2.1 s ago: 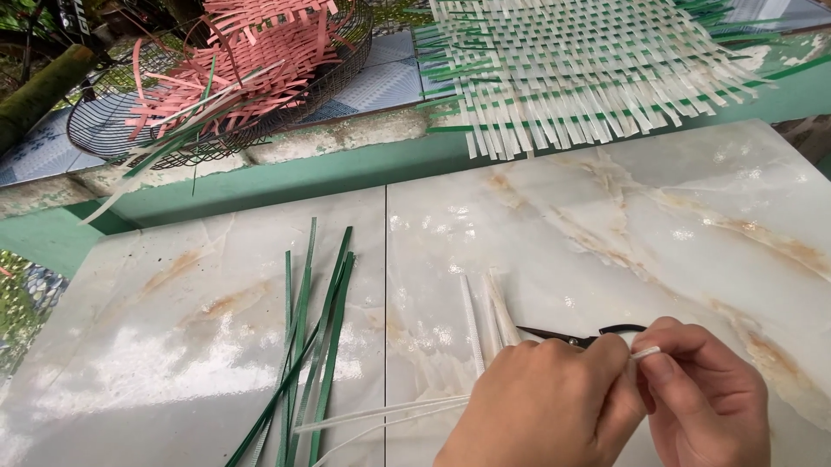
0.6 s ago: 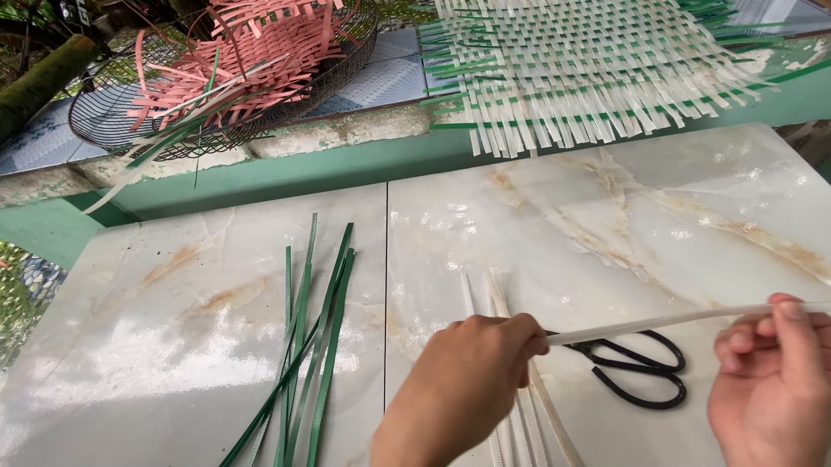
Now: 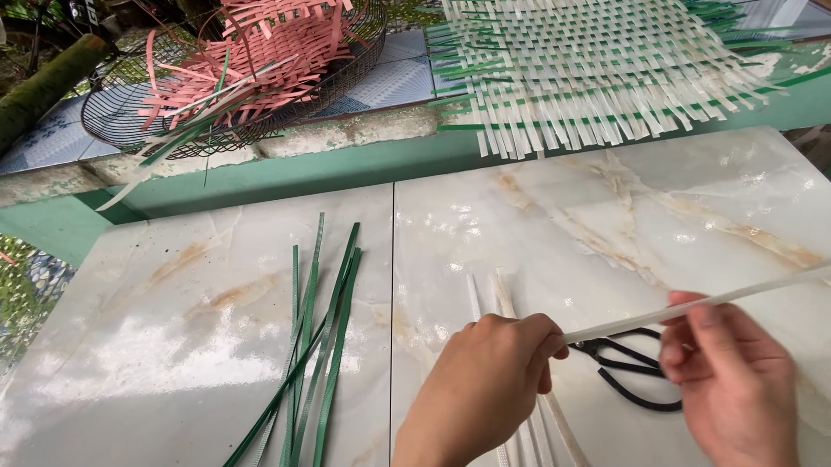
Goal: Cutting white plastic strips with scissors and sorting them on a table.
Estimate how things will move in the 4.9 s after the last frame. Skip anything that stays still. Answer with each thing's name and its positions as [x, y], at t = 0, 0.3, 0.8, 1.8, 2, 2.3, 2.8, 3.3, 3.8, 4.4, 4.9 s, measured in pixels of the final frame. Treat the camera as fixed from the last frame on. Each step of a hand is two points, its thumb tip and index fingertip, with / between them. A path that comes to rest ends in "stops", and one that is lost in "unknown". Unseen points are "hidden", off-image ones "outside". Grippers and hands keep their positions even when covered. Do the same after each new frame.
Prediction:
bunch of white plastic strips: [669, 313] [685, 308] [667, 310] [647, 336] [605, 366] [591, 385] [582, 383] [578, 353] [601, 328] [547, 312] [554, 305]
left hand: [535, 342]/[556, 362] [559, 340]/[564, 373] [512, 333]/[524, 361] [549, 410]/[558, 403] [575, 401]/[558, 375] [570, 350]/[559, 359] [587, 377]/[572, 386] [576, 347]/[570, 361] [605, 345]/[598, 347] [552, 298]/[546, 311] [562, 312]/[567, 321]
right hand: [701, 311]/[679, 305] [665, 312]/[647, 312] [698, 303]/[685, 306] [653, 337]/[633, 340] [597, 381]/[583, 390] [585, 408]/[573, 415] [577, 409]/[571, 422] [595, 381]/[568, 415] [612, 391]/[585, 399] [574, 385]/[544, 399] [581, 383]/[552, 402]

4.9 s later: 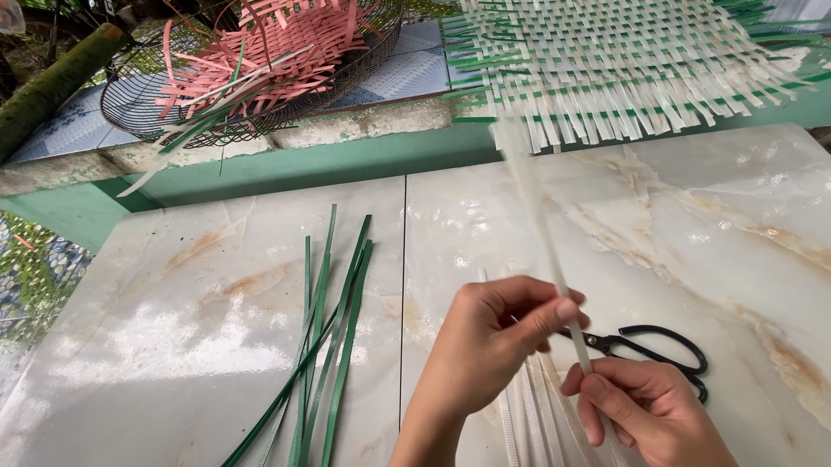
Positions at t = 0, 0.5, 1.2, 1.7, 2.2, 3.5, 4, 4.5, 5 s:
bunch of white plastic strips: [565, 298] [578, 299] [566, 288] [575, 288] [576, 287] [587, 287] [598, 274] [592, 266] [573, 247]
left hand: [575, 305]/[579, 314] [588, 323]/[590, 331] [572, 305]/[579, 310] [571, 304]/[578, 312] [570, 304]/[576, 310] [598, 323]/[599, 333] [601, 300]/[621, 314] [592, 297]/[613, 330] [574, 281]/[599, 310]
right hand: [591, 377]/[560, 396] [600, 381]/[571, 402] [600, 379]/[578, 409] [611, 378]/[590, 408] [611, 378]/[587, 407] [603, 362]/[579, 394] [603, 349]/[584, 385] [601, 359]/[572, 373] [580, 368]/[561, 397]

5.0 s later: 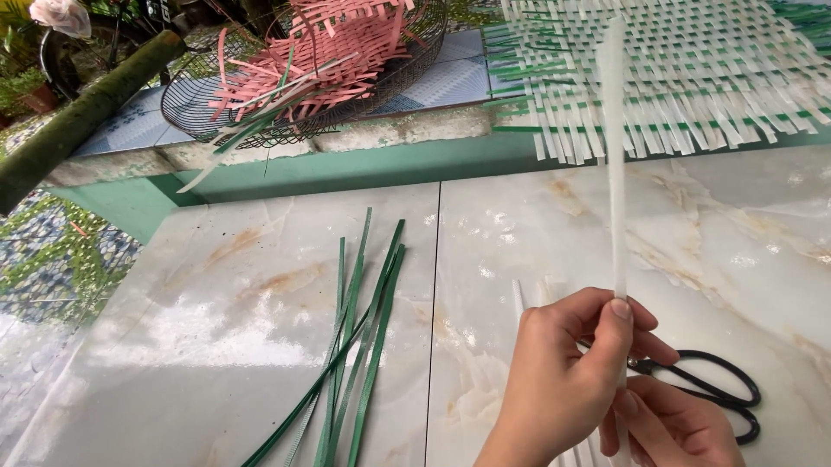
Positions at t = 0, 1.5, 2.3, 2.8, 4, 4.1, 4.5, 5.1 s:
bunch of white plastic strips: [619, 266] [527, 241] [462, 437] outside [488, 413] [489, 410] [481, 408] [460, 403]
black scissors: [675, 375] [675, 375] [665, 375] [711, 438] [705, 425] [701, 416] [700, 411] [708, 415]
left hand: [623, 302]/[650, 334] [555, 300]/[601, 311] outside outside [487, 442]/[495, 450] [487, 442]/[494, 448] [487, 438]/[495, 457] [460, 429]/[473, 446]
right hand: [620, 392]/[597, 421] [613, 410]/[590, 430] [723, 409]/[718, 374] outside/[774, 448] outside/[761, 437] [734, 462]/[749, 434] [722, 448]/[745, 450] [724, 444]/[744, 422]

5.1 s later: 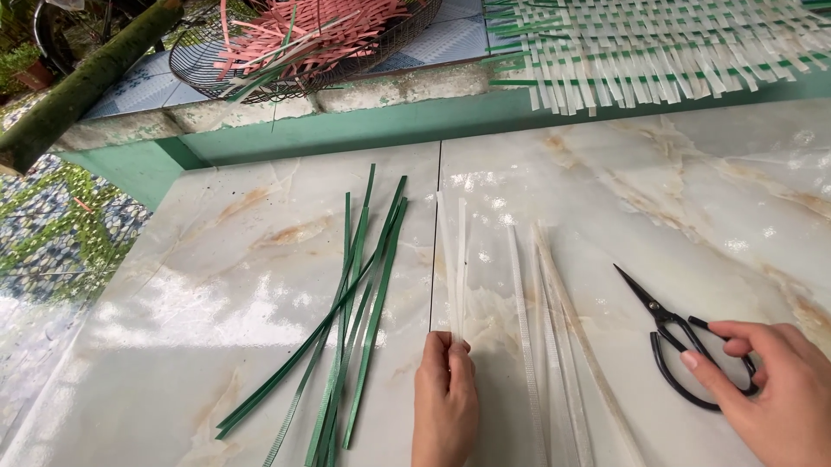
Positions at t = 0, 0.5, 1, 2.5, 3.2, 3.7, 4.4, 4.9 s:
bunch of white plastic strips: [457, 324] [487, 314] [499, 311] [630, 352] [624, 370] [625, 365] [659, 375] [680, 379]
single yellowish-white plastic strip: [586, 348] [596, 346] [642, 322] [658, 323] [697, 369] [661, 361] [697, 377] [749, 379]
left hand: [457, 346]/[469, 360] [486, 348]/[508, 345] [498, 350]/[519, 353] [600, 434]/[608, 404] [597, 459]/[597, 447] [585, 444]/[619, 446] [595, 431]/outside [627, 451]/outside
right hand: [691, 356]/[710, 338] [627, 399]/[633, 389] [657, 394]/[651, 404] [599, 441]/[603, 394] [617, 428]/[604, 414] [618, 425]/[600, 411] [634, 434]/[621, 416] [703, 454]/[692, 441]

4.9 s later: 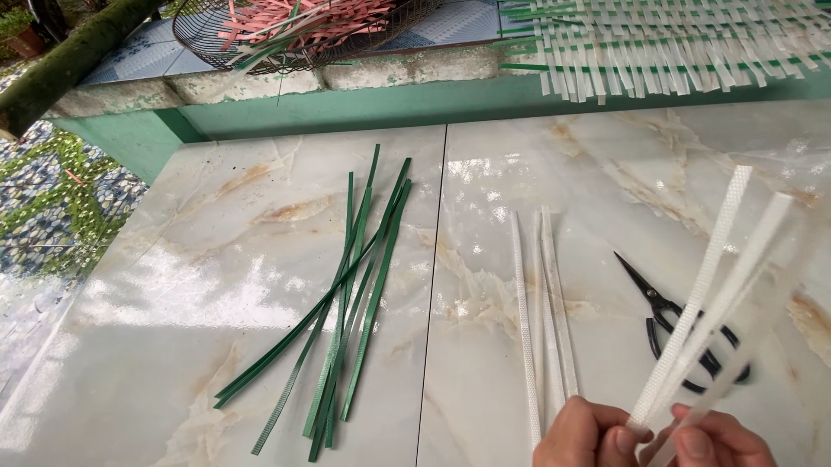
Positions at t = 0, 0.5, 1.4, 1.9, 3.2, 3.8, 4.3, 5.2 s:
bunch of white plastic strips: [675, 357] [599, 321] [561, 155] [561, 153] [577, 160] [595, 165] [704, 163] [742, 158]
single yellowish-white plastic strip: [740, 361] [682, 291] [584, 174] [580, 161] [579, 162] [596, 170] hidden hidden
left hand: [622, 423]/[632, 444] [579, 362]/[594, 379] [556, 162]/[568, 173] [556, 160]/[566, 179] [571, 163]/[582, 181] [587, 169]/[591, 192] [641, 227]/[652, 210] [654, 236]/[633, 245]

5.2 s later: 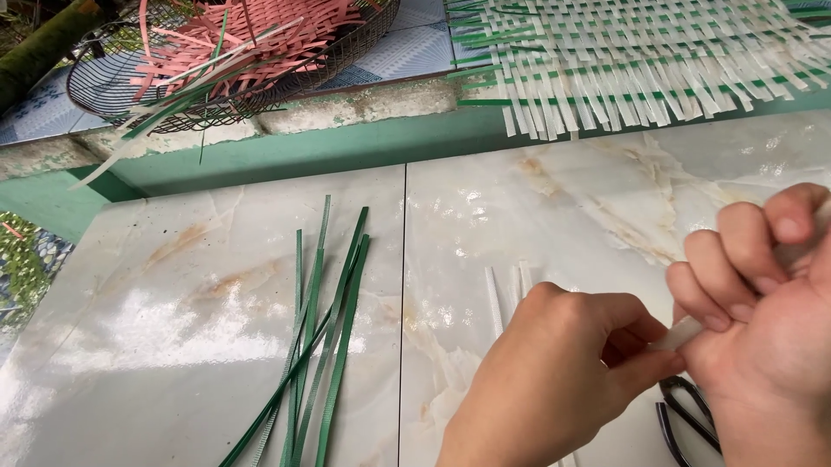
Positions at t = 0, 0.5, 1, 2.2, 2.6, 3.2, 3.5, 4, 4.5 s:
bunch of white plastic strips: [786, 259] [792, 304] outside outside outside [822, 374] [826, 315] [802, 363] [798, 368]
left hand: [676, 362]/[647, 365] [686, 375]/[674, 409] [736, 435]/[767, 401] [819, 415]/[820, 388] outside [803, 418]/[788, 361] [780, 404]/[746, 352] [758, 377]/[751, 352] [810, 442]/[766, 356]
right hand: [818, 185]/[781, 242] outside outside unknown

